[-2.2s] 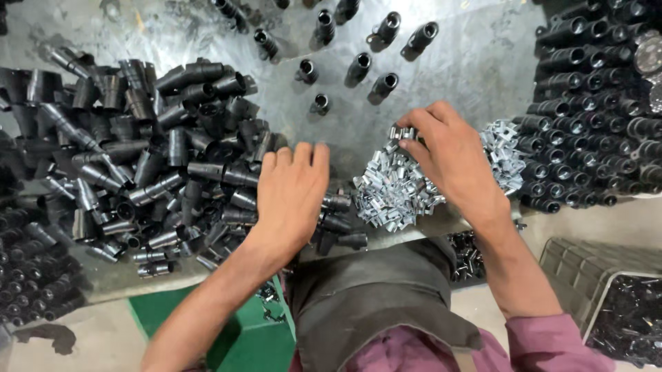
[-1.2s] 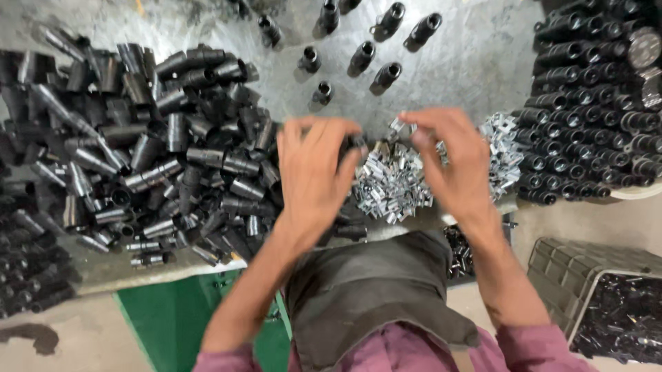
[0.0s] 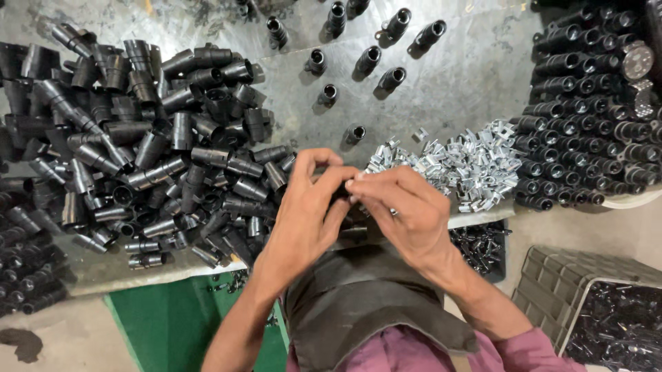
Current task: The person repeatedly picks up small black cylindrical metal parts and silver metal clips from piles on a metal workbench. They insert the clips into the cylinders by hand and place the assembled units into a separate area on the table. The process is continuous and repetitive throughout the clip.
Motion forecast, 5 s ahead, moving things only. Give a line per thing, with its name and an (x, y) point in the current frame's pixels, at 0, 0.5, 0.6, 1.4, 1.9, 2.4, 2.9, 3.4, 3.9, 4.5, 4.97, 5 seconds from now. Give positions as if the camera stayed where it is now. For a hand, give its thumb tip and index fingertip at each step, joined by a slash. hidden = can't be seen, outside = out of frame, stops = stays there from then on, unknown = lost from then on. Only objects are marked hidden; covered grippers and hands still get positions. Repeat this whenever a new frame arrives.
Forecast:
black cylinder: (341, 188) (335, 176) (317, 132) (318, 122) stops
black cylinder: hidden hidden hidden (318, 155) (310, 178) (295, 74) stops
black cylinder: hidden hidden hidden hidden hidden hidden (327, 123) (319, 161) outside stops
black cylinder: hidden hidden hidden hidden hidden hidden hidden hidden hidden (348, 161) (354, 141) (353, 141)
silver metal clip: (420, 134) (418, 132) (418, 132) (360, 166) hidden hidden hidden hidden hidden hidden hidden hidden
silver metal clip: hidden hidden hidden hidden hidden (410, 122) (375, 125) (331, 154) hidden hidden hidden hidden
silver metal clip: hidden hidden hidden hidden hidden hidden hidden hidden (403, 123) (415, 104) (375, 125) (374, 126)
left hand: (341, 199)/(351, 170) (341, 180)/(338, 156) (333, 142)/(325, 118) (316, 165)/(317, 135) (326, 178)/(311, 162) (232, 34)/(230, 16) (328, 128)/(321, 99) (334, 165)/(318, 140) (218, 15)/outside (368, 167)/(374, 143) (354, 154)/(360, 123) (352, 154)/(358, 122)
right hand: (361, 192)/(357, 182) (414, 165)/(413, 147) (425, 140)/(428, 121) (368, 164)/(363, 152) (389, 156)/(381, 134) (401, 129)/(402, 119) (381, 124)/(377, 106) (374, 151)/(364, 127) (403, 129)/(405, 112) (420, 103)/(417, 88) (390, 129)/(385, 111) (385, 133)/(381, 114)

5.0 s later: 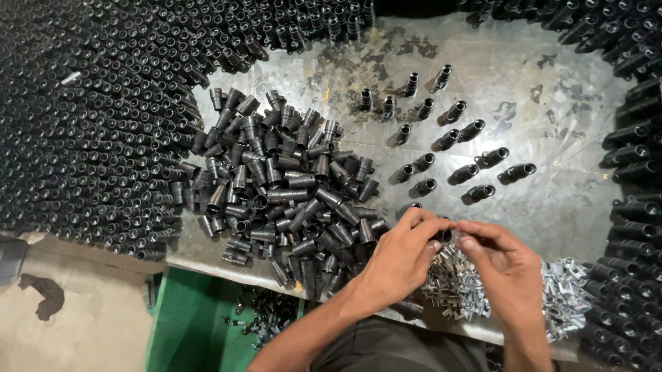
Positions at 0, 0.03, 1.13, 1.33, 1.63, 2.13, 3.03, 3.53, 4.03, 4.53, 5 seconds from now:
black cylinder: (517, 173) (517, 173) (517, 173) (517, 173) (517, 173) (517, 173) (517, 173) (517, 173) (517, 173) (517, 173) (507, 158)
black cylinder: (439, 226) (439, 226) (439, 226) (439, 226) (439, 226) (439, 226) (439, 226) (439, 226) (439, 226) (439, 226) (443, 201)
black cylinder: (410, 210) (410, 210) (410, 210) (410, 210) (410, 210) (410, 210) (410, 210) (410, 210) (410, 210) (410, 210) (428, 196)
black cylinder: (443, 236) (442, 235) (383, 136) (386, 141) stops
black cylinder: hidden hidden hidden hidden (377, 192) (408, 246) hidden hidden hidden hidden hidden
black cylinder: hidden hidden hidden hidden hidden hidden hidden (402, 228) (415, 250) (488, 218) (477, 199)
silver metal clip: hidden hidden (453, 242) (466, 244) (478, 245) (421, 249) hidden hidden hidden hidden hidden
left hand: (437, 246)/(450, 224) (436, 246)/(449, 224) (388, 142)/(387, 123) (374, 159)/(370, 140) (378, 197)/(374, 177) (406, 257)/(417, 232) (440, 165)/(449, 138) (392, 238)/(401, 215) (410, 262)/(423, 237) (421, 237)/(385, 172) (445, 206)/(388, 154)
right hand: (468, 241)/(467, 225) (464, 242)/(463, 226) (449, 244)/(461, 237) (462, 243)/(473, 239) (475, 247)/(475, 233) (433, 255)/(431, 242) (449, 250)/(455, 242) (449, 259)/(444, 247) (436, 262)/(438, 246) (485, 226)/(514, 207) (457, 209)/(521, 152)

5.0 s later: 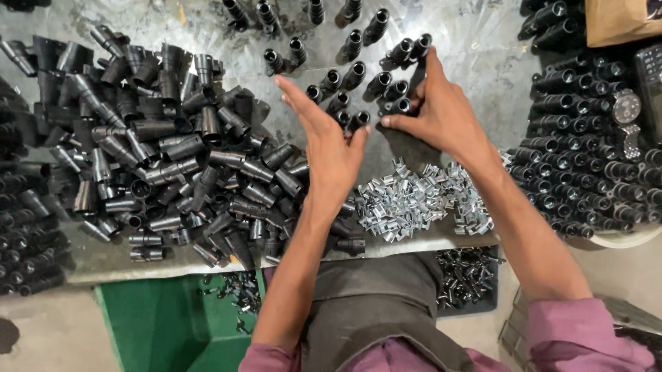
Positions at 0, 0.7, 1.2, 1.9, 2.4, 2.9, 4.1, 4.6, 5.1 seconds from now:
heap of loose black cylinders: (165, 150) (165, 150) (165, 150) (165, 150) (184, 157) (166, 137) stops
black cylinder: hidden hidden hidden hidden hidden hidden (359, 203) (360, 227) (370, 77)
silver metal clip: hidden hidden hidden hidden hidden (404, 156) (373, 200) hidden hidden
left hand: (365, 125)/(279, 78) outside outside (275, 202)/(225, 133) (309, 217)/(257, 181) (304, 129)/(306, 113) (359, 212)/(364, 185) (369, 235)/(370, 209) (373, 118)/(372, 80)
right hand: (380, 124)/(436, 37) (280, 22)/outside outside (357, 176)/(332, 122) (331, 221)/(316, 186) (395, 162)/(407, 147) (381, 208)/(378, 194) (380, 236)/(380, 216) (402, 159)/(403, 147)

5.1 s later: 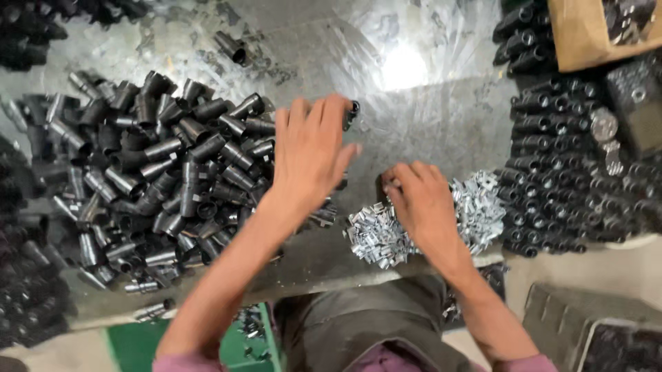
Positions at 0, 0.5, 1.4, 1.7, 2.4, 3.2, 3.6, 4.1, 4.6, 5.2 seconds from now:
black cylinder: hidden (349, 179) (316, 123) (306, 118) stops
black cylinder: hidden hidden hidden hidden (336, 206) (324, 131) stops
black cylinder: (231, 48) (231, 48) (231, 48) (231, 48) (231, 48) (229, 22) (334, 186) (282, 58) (284, 42) (284, 42)
black cylinder: hidden hidden hidden hidden (225, 70) (225, 70) (225, 70) (229, 70) (233, 70) (332, 213)
silver metal clip: (391, 184) (368, 187) hidden hidden hidden hidden hidden hidden hidden hidden
left hand: (356, 150)/(351, 117) (342, 204)/(343, 167) (327, 135)/(320, 111) (272, 128)/(274, 114) (340, 216)/(346, 190) (246, 23)/(213, 2) (329, 193)/(345, 166) (298, 74)/(293, 45) (253, 75)/(238, 50) (342, 223)/(337, 199)
right hand: (390, 185)/(390, 173) (378, 190)/(372, 179) (391, 195)/(395, 184) (387, 187)/(386, 179) (361, 213)/(350, 197) (398, 179)/(396, 168) (362, 194)/(356, 180) (417, 191)/(426, 177) (400, 185)/(406, 175) (388, 178)/(389, 165)

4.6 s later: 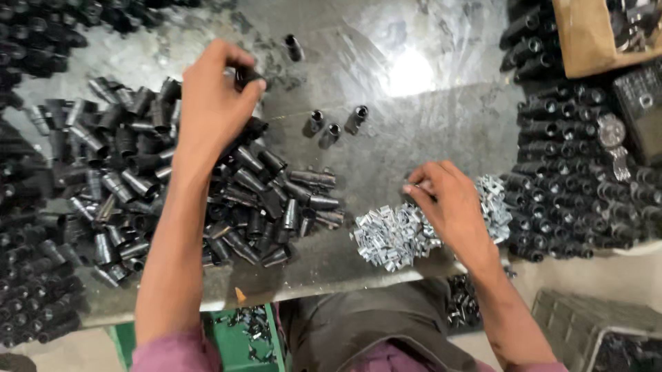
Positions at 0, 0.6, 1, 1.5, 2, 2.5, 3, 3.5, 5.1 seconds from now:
black cylinder: (244, 75) (340, 215) (359, 216) (360, 209) (347, 203) (334, 76) stops
black cylinder: hidden hidden hidden hidden hidden (251, 112) (348, 200) (288, 122) (290, 88)
silver metal clip: hidden (397, 180) (405, 187) (410, 191) hidden hidden hidden hidden hidden
silver metal clip: hidden hidden hidden hidden (386, 194) (382, 194) (362, 197) hidden hidden
left hand: (264, 80)/(249, 57) (349, 225)/(344, 201) (367, 227)/(363, 203) (362, 219)/(361, 195) (353, 197)/(351, 178) (253, 132)/(262, 103) (345, 211)/(350, 185) (305, 137)/(298, 116) unknown
right hand: (406, 188)/(412, 178) (394, 181)/(396, 168) (408, 190)/(409, 178) (410, 194)/(406, 181) (387, 216)/(389, 195) (384, 199)/(382, 184) (369, 196)/(365, 184) (419, 194)/(415, 177) (437, 193)/(440, 185)

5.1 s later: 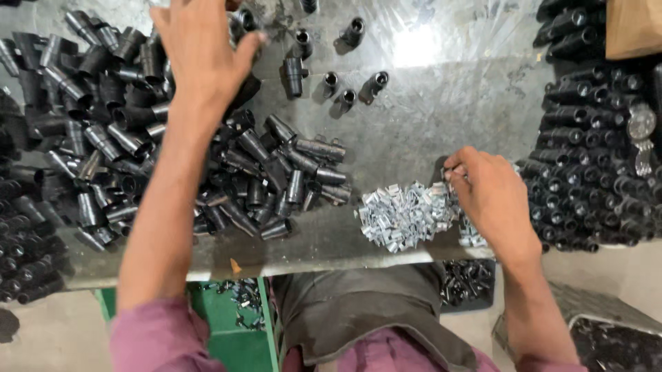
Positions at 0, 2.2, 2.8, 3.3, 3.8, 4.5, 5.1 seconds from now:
black cylinder: hidden hidden (340, 165) (356, 198) outside stops
black cylinder: hidden hidden hidden hidden hidden (343, 172) (363, 204)
silver metal clip: hidden (443, 171) (359, 165) hidden hidden hidden hidden
silver metal clip: hidden hidden hidden hidden (453, 170) (357, 173) hidden
right hand: (447, 173)/(452, 165) (442, 172)/(448, 162) (368, 170)/(364, 158) (384, 201)/(378, 180) (452, 174)/(459, 163) (372, 177)/(366, 164) (406, 214)/(397, 192)

